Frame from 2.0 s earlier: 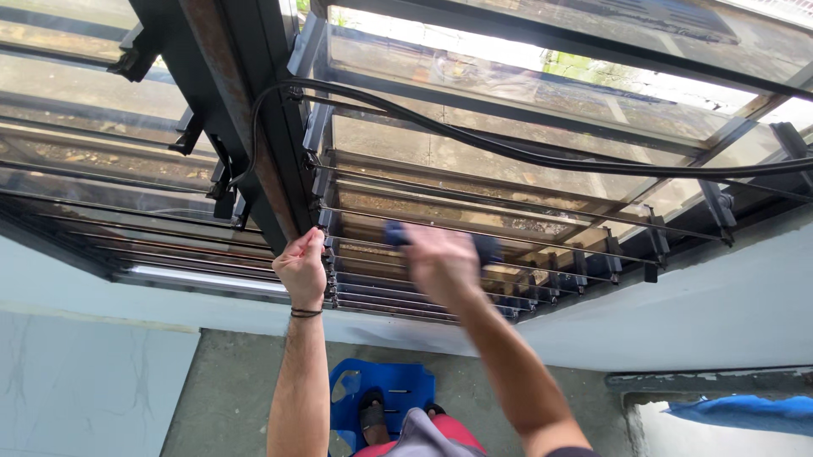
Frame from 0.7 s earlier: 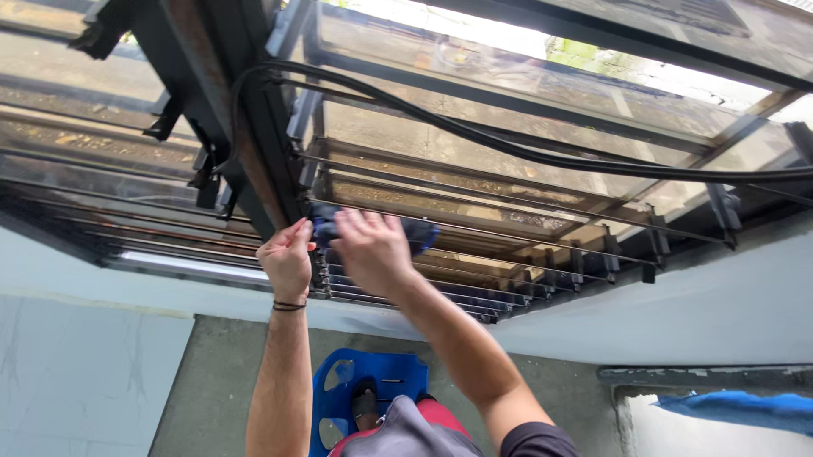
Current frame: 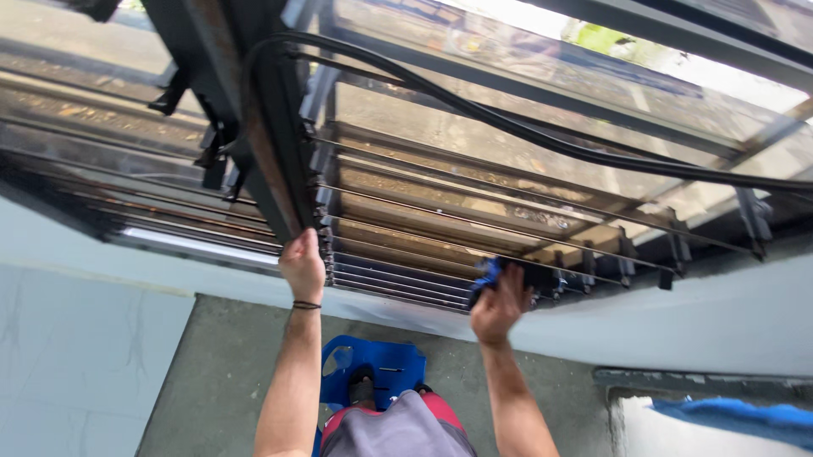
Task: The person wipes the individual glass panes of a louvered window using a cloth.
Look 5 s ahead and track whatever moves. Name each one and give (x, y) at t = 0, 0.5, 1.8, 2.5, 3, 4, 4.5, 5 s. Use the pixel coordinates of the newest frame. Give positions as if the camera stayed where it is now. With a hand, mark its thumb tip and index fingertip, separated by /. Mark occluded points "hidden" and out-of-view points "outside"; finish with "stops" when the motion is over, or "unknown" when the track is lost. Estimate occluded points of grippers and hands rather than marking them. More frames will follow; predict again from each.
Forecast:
dark grey cloth with blue trim: (511, 279) (390, 255) (575, 292) (589, 297) (498, 378) (475, 309) (364, 235) (375, 228)
left hand: (310, 232)/(312, 234) (318, 237)/(321, 232) (306, 227)/(309, 225) (309, 226)/(310, 224) (385, 307)/(383, 306) (389, 298)/(390, 295) (311, 231)/(320, 229) (315, 224)/(319, 217)
right hand: (491, 284)/(501, 264) (345, 261)/(350, 237) (542, 267)/(544, 266) (574, 311)/(579, 295) (530, 350)/(503, 338) (450, 329)/(460, 316) (338, 250)/(335, 224) (338, 228)/(342, 222)

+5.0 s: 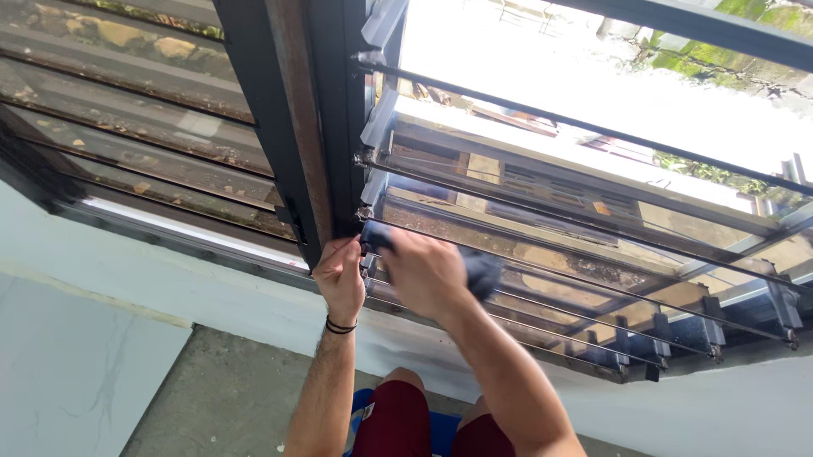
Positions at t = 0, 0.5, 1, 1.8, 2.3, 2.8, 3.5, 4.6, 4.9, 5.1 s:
dark grey cloth with blue trim: (434, 258) (505, 280) (569, 304) (701, 346) (434, 255) (633, 316) (701, 345) (639, 324) (467, 257) (674, 329)
left hand: (353, 247)/(359, 239) (344, 239)/(346, 230) (329, 237)/(330, 220) (330, 230)/(338, 225) (319, 247)/(346, 236) (338, 238)/(344, 232) (331, 232)/(338, 230) (333, 233)/(338, 227) (335, 229)/(343, 227) (335, 226)/(342, 227)
right hand: (385, 254)/(391, 246) (476, 272)/(479, 271) (523, 295)/(533, 283) (632, 292)/(624, 299) (382, 276)/(383, 227) (591, 280)/(593, 290) (648, 298)/(641, 306) (580, 292)/(578, 297) (433, 257)/(437, 238) (626, 289)/(625, 306)

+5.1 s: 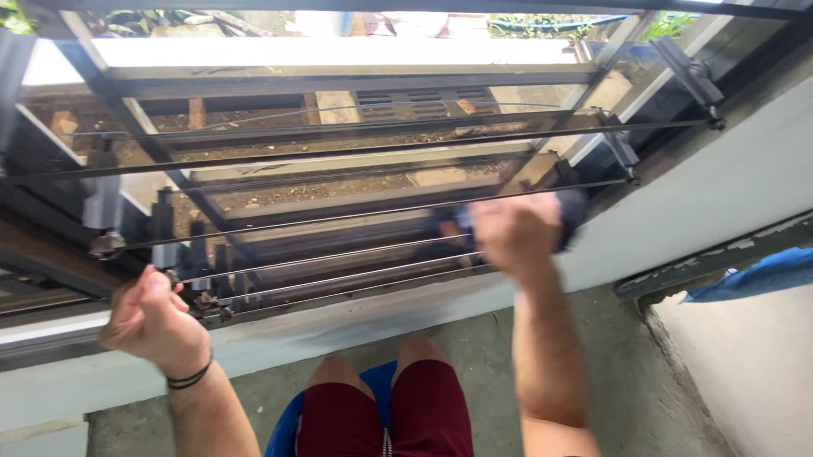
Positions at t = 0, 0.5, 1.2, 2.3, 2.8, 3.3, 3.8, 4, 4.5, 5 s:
dark grey cloth with blue trim: (527, 221) (268, 263) (255, 265) (551, 216) (256, 259) (255, 261) (516, 229) (514, 226) (398, 252) (254, 275)
left hand: (153, 279)/(166, 276) (181, 291)/(185, 278) (187, 287)/(185, 279) (162, 277)/(178, 281) (192, 282)/(190, 276) (194, 279)/(195, 273) (197, 284)/(198, 277) (190, 286)/(192, 280) (159, 300)/(162, 293) (186, 294)/(187, 287)
right hand: (476, 204)/(484, 218) (205, 288)/(198, 251) (178, 272)/(200, 274) (515, 185)/(517, 178) (193, 270)/(215, 273) (180, 261)/(205, 266) (436, 220)/(447, 226) (460, 202)/(466, 208) (318, 240)/(360, 235) (191, 274)/(201, 255)

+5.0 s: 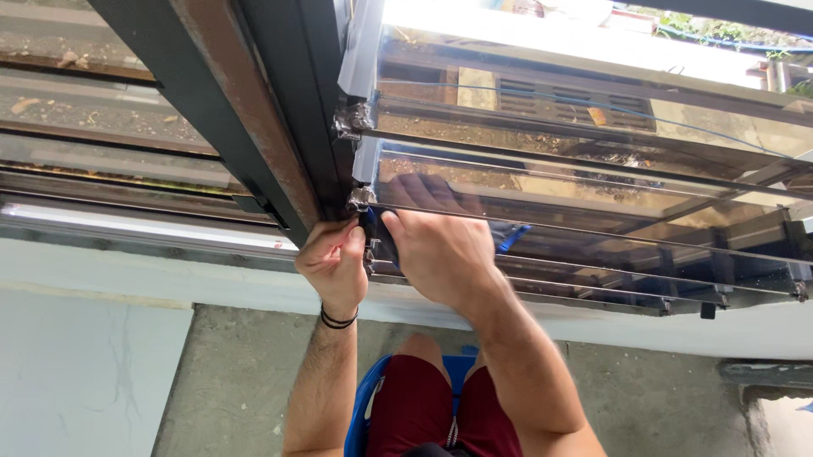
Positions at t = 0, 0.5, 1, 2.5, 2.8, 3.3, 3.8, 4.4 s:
dark grey cloth with blue trim: (442, 236) (428, 231) (705, 286) (468, 274) (621, 291) (450, 283) (458, 275) (682, 304)
left hand: (355, 231)/(358, 225) (333, 225)/(338, 232) (322, 232)/(330, 235) (328, 252)/(336, 244) (328, 254)/(340, 250) (322, 252)/(335, 254) (315, 256)/(330, 256) (315, 251)/(332, 262)
right hand: (389, 217)/(395, 200) (373, 228)/(368, 213) (635, 251)/(633, 262) (430, 280)/(440, 249) (599, 284)/(611, 262) (451, 309)/(452, 265) (421, 300)/(428, 258) (611, 286)/(624, 276)

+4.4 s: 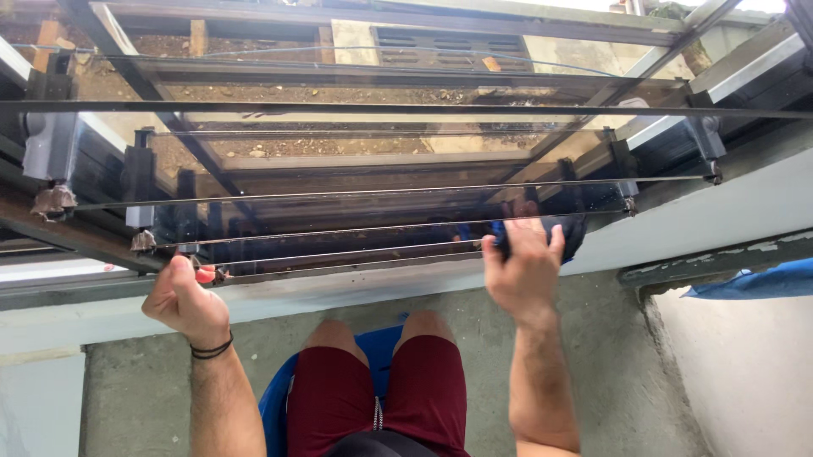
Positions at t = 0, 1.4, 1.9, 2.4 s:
dark grey cloth with blue trim: (536, 237) (274, 257) (521, 240) (300, 261)
left hand: (178, 261)/(205, 269) (204, 256)/(229, 261) (186, 261)/(213, 270) (164, 262)/(197, 284)
right hand: (477, 234)/(488, 223) (253, 294)/(224, 238) (470, 248)/(475, 220) (263, 291)/(257, 241)

